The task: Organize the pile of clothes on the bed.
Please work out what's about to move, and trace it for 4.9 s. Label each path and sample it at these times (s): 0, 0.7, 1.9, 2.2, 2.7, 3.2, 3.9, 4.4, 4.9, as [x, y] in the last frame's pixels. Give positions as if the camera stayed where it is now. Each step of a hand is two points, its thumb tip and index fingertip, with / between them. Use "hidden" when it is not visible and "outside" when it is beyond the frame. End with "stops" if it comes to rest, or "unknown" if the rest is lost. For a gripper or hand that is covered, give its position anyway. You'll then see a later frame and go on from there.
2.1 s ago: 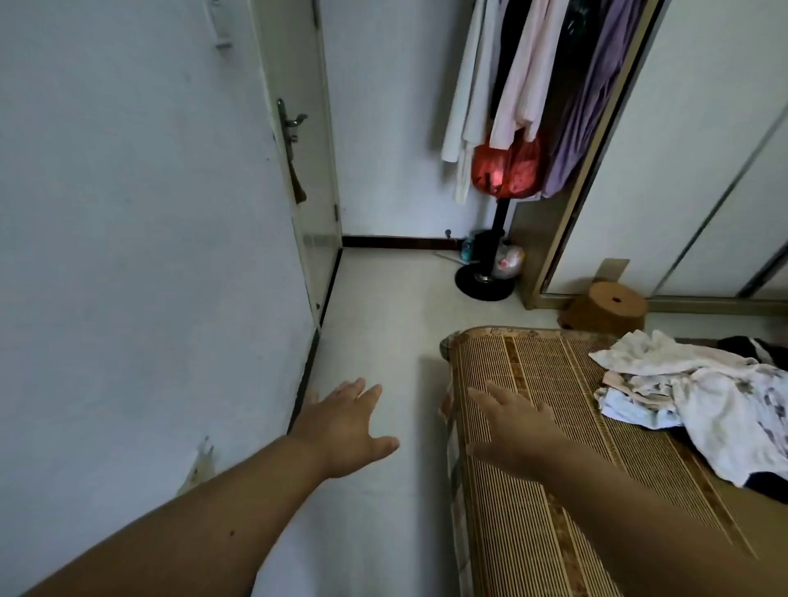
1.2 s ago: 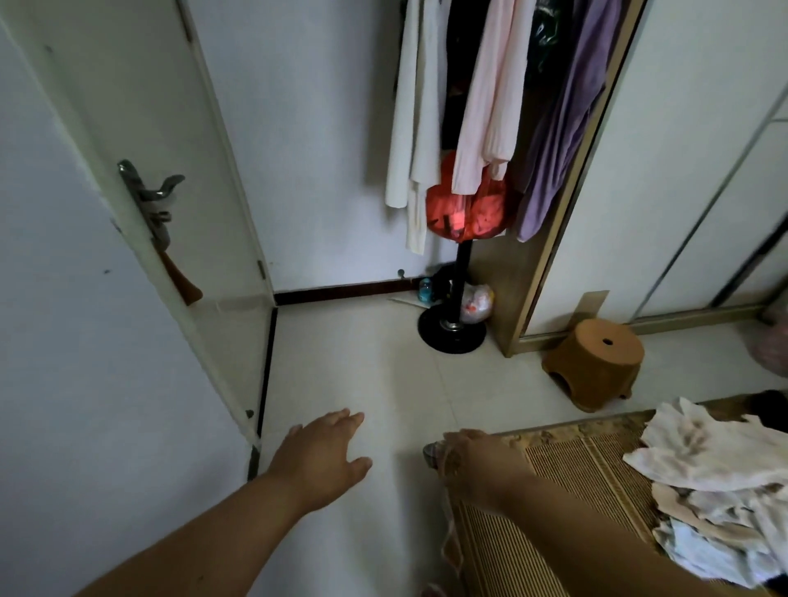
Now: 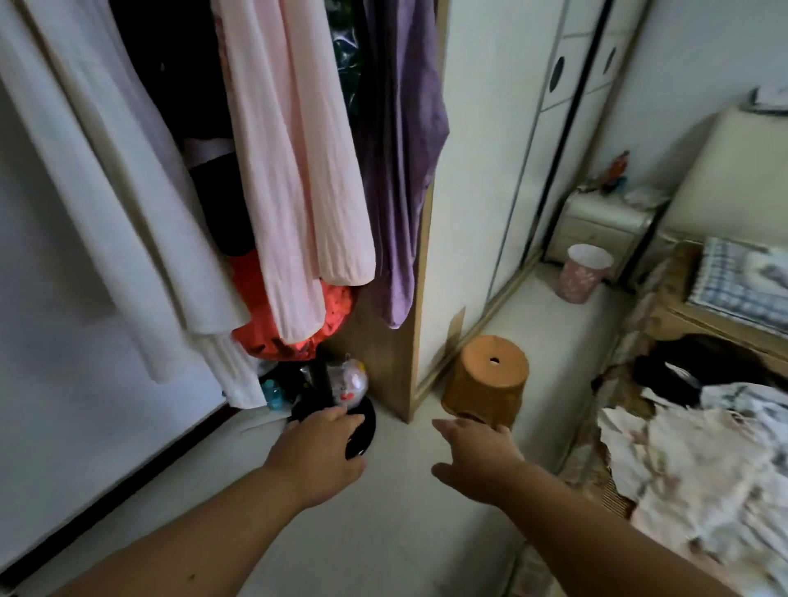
left hand: [370, 453]/[364, 405] [543, 316]/[543, 297] [749, 287]/[770, 286] outside outside outside outside [741, 391]/[774, 406] [695, 376]/[740, 385]
right hand: [431, 462]/[431, 413] [576, 339]/[581, 322] [771, 325]/outside outside outside outside outside [734, 407]/[784, 414] [706, 384]/[745, 387]

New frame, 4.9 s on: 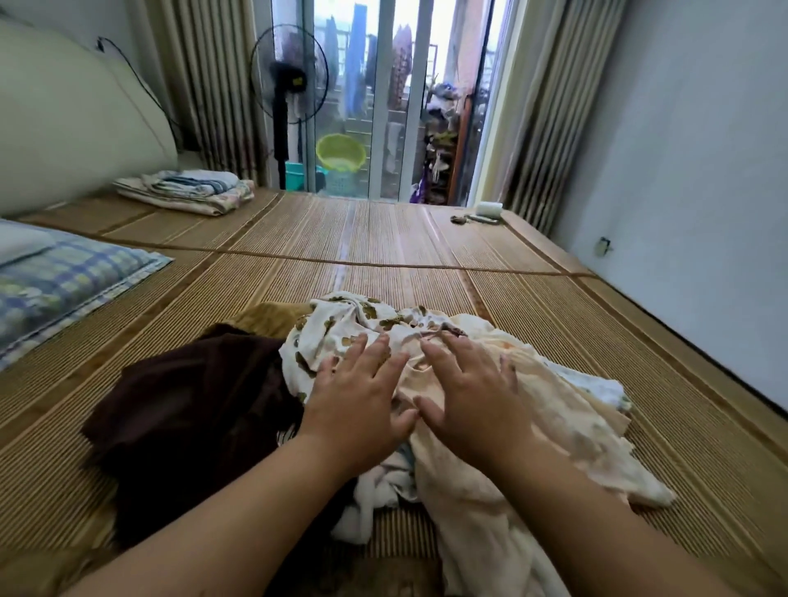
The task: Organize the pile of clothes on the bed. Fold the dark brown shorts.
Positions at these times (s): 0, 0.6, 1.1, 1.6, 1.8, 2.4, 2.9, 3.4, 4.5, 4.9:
dark brown shorts with white stripes: [197, 418] [197, 418] [197, 418] [197, 418] [197, 418] [280, 403] [396, 364] [471, 341] [431, 389] [385, 439]
khaki shorts: [271, 320] [271, 320] [271, 320] [271, 320] [271, 320] [274, 318] [358, 311] [427, 301] [425, 314] [425, 314]
white garment with olive flower print: [351, 332] [351, 332] [351, 332] [351, 332] [351, 332] [377, 341] [462, 318] [540, 303] [516, 343] [516, 343]
pale peach dress: [536, 437] [536, 437] [536, 437] [536, 437] [536, 437] [515, 420] [593, 413] [649, 390] [648, 403] [648, 403]
pale blue-white garment: [591, 388] [591, 388] [591, 388] [591, 388] [591, 388] [588, 384] [616, 355] [673, 342] [697, 357] [697, 357]
left hand: [425, 402]/[404, 339] [365, 457]/[362, 372] [367, 453]/[367, 378] [389, 415]/[369, 349] [334, 396]/[307, 332] [367, 402]/[329, 345] [488, 393]/[464, 339] [549, 373]/[533, 324] [433, 499]/[425, 436] [318, 561]/[365, 507]
right hand: [414, 389]/[421, 330] [388, 451]/[396, 375] [382, 428]/[393, 360] [402, 412]/[413, 339] [407, 435]/[429, 344] [398, 415]/[428, 356] [485, 376]/[514, 332] [548, 358]/[573, 318] [456, 493]/[458, 431] [424, 542]/[419, 492]

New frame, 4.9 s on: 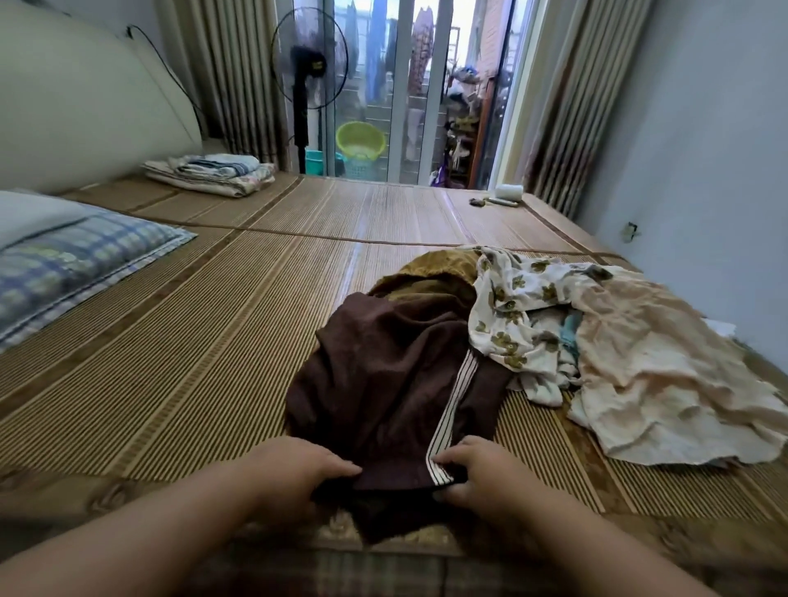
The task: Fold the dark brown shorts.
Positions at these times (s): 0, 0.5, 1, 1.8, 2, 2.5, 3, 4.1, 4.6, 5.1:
dark brown shorts with white stripes: [394, 394] [393, 402] [327, 396] [367, 347] [380, 307] [437, 235] [448, 252] [422, 262] [454, 267] [395, 300]
left hand: [327, 500]/[373, 456] [294, 393]/[292, 403] [276, 243]/[272, 253] [241, 265]/[260, 272] [219, 218]/[212, 226] [232, 17]/[276, 22] [217, 135]/[252, 147] outside [410, 113]/[320, 71] [345, 140]/[354, 142]
right hand: [430, 490]/[427, 446] [524, 432]/[501, 425] [420, 368]/[421, 349] [502, 193]/[521, 237] [578, 129]/[587, 160] [689, 26]/[690, 47] [660, 10]/[647, 65] outside/[442, 42] [526, 33]/[521, 19] [467, 126]/[467, 105]

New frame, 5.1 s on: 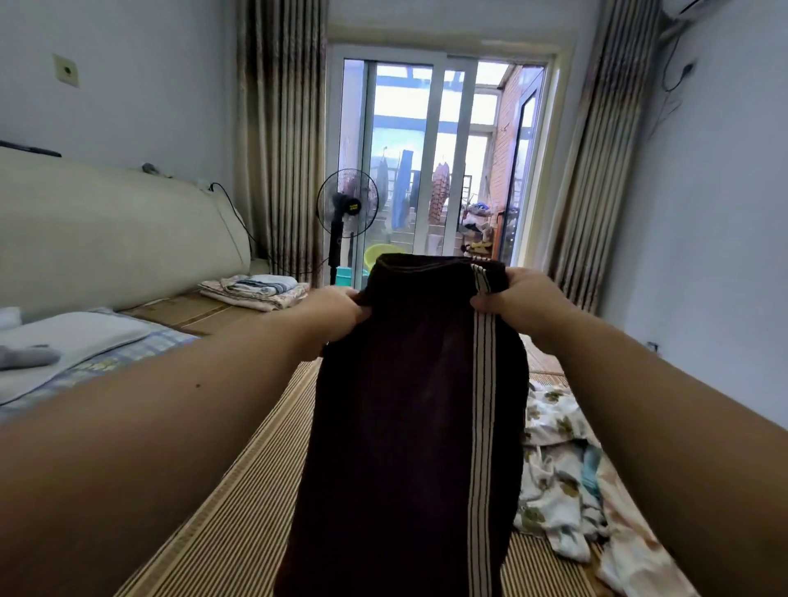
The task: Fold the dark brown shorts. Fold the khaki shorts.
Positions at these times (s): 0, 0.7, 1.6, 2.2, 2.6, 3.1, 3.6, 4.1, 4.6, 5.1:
dark brown shorts with white stripes: [412, 437] [378, 538] [370, 559] [346, 543] [269, 480] [221, 461] stops
khaki shorts: hidden [443, 414] [443, 414] [443, 414] [443, 414] [443, 414] [443, 414] [445, 416] [448, 366] [421, 424]
left hand: [377, 308]/[383, 309] [333, 565]/[353, 547] [320, 493]/[311, 484] [342, 589]/[346, 507] [282, 497]/[278, 448] [301, 468]/[292, 425] [418, 462]/[413, 415] [386, 414]/[389, 419] [356, 299]/[363, 301] [288, 310]/[291, 313]
right hand: [470, 302]/[469, 290] [455, 554]/[445, 532] [399, 492]/[411, 459] [357, 549]/[375, 501] [298, 470]/[315, 438] [322, 449]/[332, 423] [475, 427]/[493, 402] [492, 427]/[495, 435] [562, 308]/[553, 309] [619, 314]/[612, 325]

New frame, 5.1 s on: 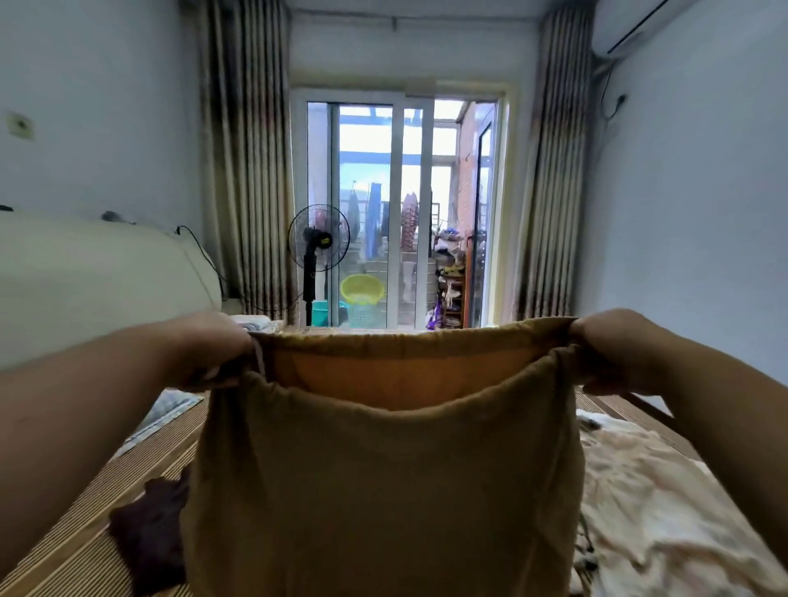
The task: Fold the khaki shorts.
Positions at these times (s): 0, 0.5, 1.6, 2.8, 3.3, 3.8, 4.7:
khaki shorts: [388, 468] [419, 481] [433, 483] [439, 495] [427, 493] [454, 496] [403, 489]
left hand: [245, 358]/[249, 362] [269, 389]/[293, 363] [277, 413]/[312, 377] [249, 367]/[273, 352] [376, 327]/[374, 330] [436, 357]/[387, 265] [361, 345]/[365, 356]
right hand: [572, 337]/[566, 348] [606, 307]/[596, 310] [617, 352]/[610, 335] [615, 424]/[610, 409] [492, 343]/[495, 345] [463, 355]/[466, 323] [493, 360]/[491, 348]

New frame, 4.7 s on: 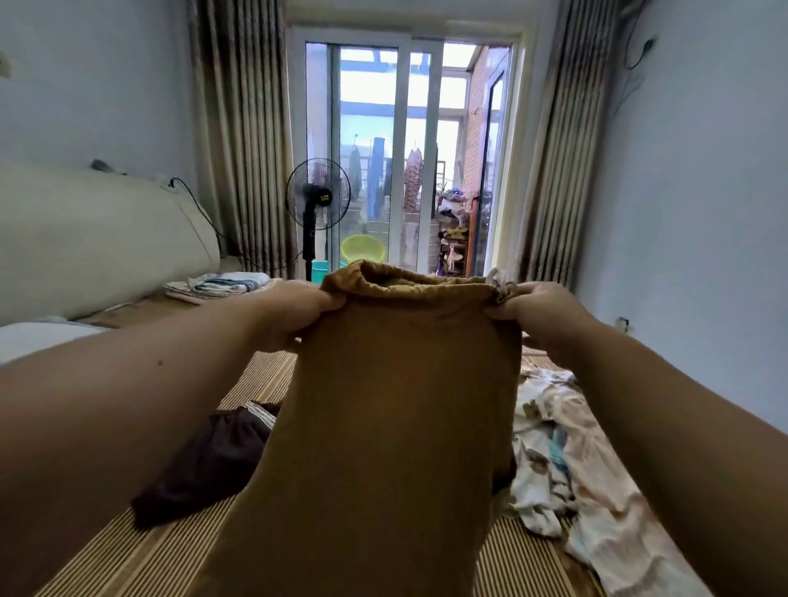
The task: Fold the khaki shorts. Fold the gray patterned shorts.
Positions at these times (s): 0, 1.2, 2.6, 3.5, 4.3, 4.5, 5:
khaki shorts: [388, 437] [395, 576] [377, 534] [226, 451] [241, 438] stops
left hand: [350, 296]/[354, 307] [312, 590]/[323, 592] [310, 523]/[317, 463] [213, 452]/[197, 432] [477, 500]/[466, 445] [485, 489]/[474, 450] [458, 467]/[459, 472]
right hand: [485, 314]/[484, 301] [480, 563]/[460, 549] [425, 500]/[423, 456] [251, 442]/[267, 411] [512, 501]/[526, 445] [522, 513]/[532, 464] [493, 497]/[501, 458]

